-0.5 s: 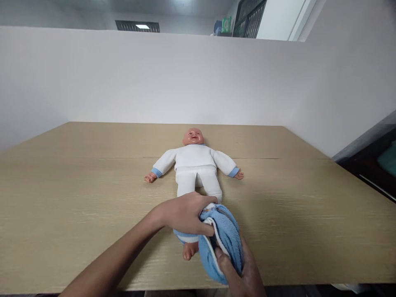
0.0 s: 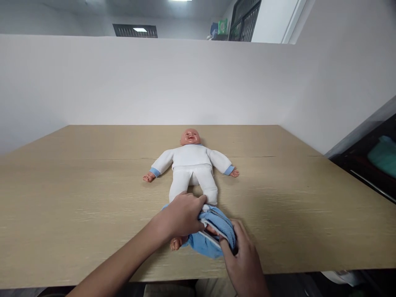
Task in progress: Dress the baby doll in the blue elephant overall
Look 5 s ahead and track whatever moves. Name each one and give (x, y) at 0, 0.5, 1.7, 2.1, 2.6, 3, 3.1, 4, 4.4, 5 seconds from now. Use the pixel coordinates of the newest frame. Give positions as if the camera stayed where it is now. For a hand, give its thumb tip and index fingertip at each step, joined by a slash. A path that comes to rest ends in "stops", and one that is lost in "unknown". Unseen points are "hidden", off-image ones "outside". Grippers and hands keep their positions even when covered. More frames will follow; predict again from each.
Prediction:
baby doll in white clothes: (192, 169) (191, 168) (190, 166) (190, 167) (189, 171) (190, 173) stops
blue elephant overall: (210, 233) (207, 225) (197, 197) (196, 203) (190, 197) stops
left hand: (204, 224)/(203, 210) (199, 222)/(206, 199) (191, 183)/(185, 182) (177, 190)/(180, 193) (177, 169)/(174, 175) (175, 166)/(175, 174) (174, 170)/(176, 177) (172, 167)/(175, 175) (170, 177)/(173, 175) (169, 172)/(175, 167)
right hand: (222, 236)/(221, 226) (218, 224)/(220, 209) (209, 174)/(209, 178) (210, 176)/(208, 179) (206, 168)/(205, 172) (206, 167)/(205, 173) (209, 168)/(204, 172) (210, 165)/(205, 167) (212, 170)/(206, 169) (209, 169)/(205, 165)

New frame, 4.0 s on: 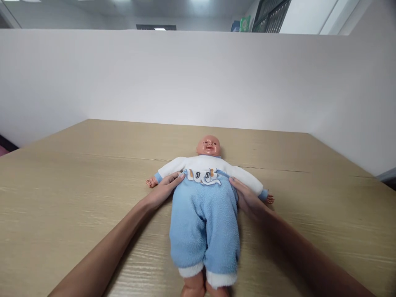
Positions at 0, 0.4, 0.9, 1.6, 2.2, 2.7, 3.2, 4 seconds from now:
blue elephant overall: (205, 216) (204, 215) (203, 215) (200, 213) (200, 209) (201, 211) (204, 213) (207, 214)
left hand: (185, 175)/(187, 183) (182, 186)/(185, 183) (182, 180)/(188, 173) (183, 175)/(183, 181) (182, 171)/(187, 169) (180, 170)/(181, 175) (182, 171)/(182, 174) (178, 173)/(180, 168)
right hand: (230, 177)/(222, 177) (232, 183)/(224, 180) (229, 182)/(222, 176) (226, 184)/(229, 191) (228, 176)/(223, 171) (229, 176)/(224, 175) (231, 163)/(232, 174) (176, 167)/(175, 167)

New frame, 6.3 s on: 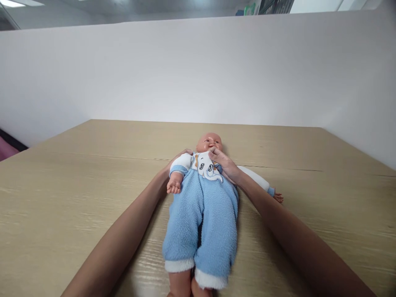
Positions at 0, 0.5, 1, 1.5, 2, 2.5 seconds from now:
right hand: (209, 153)/(211, 156) (213, 151)/(213, 155) (211, 152)/(213, 155) (208, 156)/(213, 157) (208, 161)/(213, 162) (245, 185)/(248, 171)

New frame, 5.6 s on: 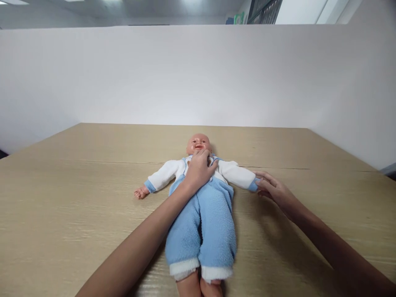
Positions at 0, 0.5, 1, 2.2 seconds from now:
left hand: (216, 160)/(213, 161) (207, 160)/(207, 156) (175, 179)/(177, 180) (184, 168)/(189, 165)
right hand: (254, 181)/(250, 175) (261, 183)/(260, 171) (224, 184)/(227, 189) (247, 188)/(250, 174)

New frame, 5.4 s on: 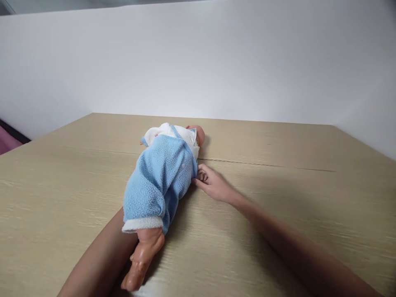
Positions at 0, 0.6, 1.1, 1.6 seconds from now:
baby doll in white clothes: (170, 158) (186, 163) (200, 166) (214, 178)
blue elephant overall: (162, 176) (179, 187) (194, 197) (214, 208)
right hand: (194, 179)/(196, 176) (222, 181)/(219, 177) (247, 187)/(246, 185) (277, 165)/(252, 165)

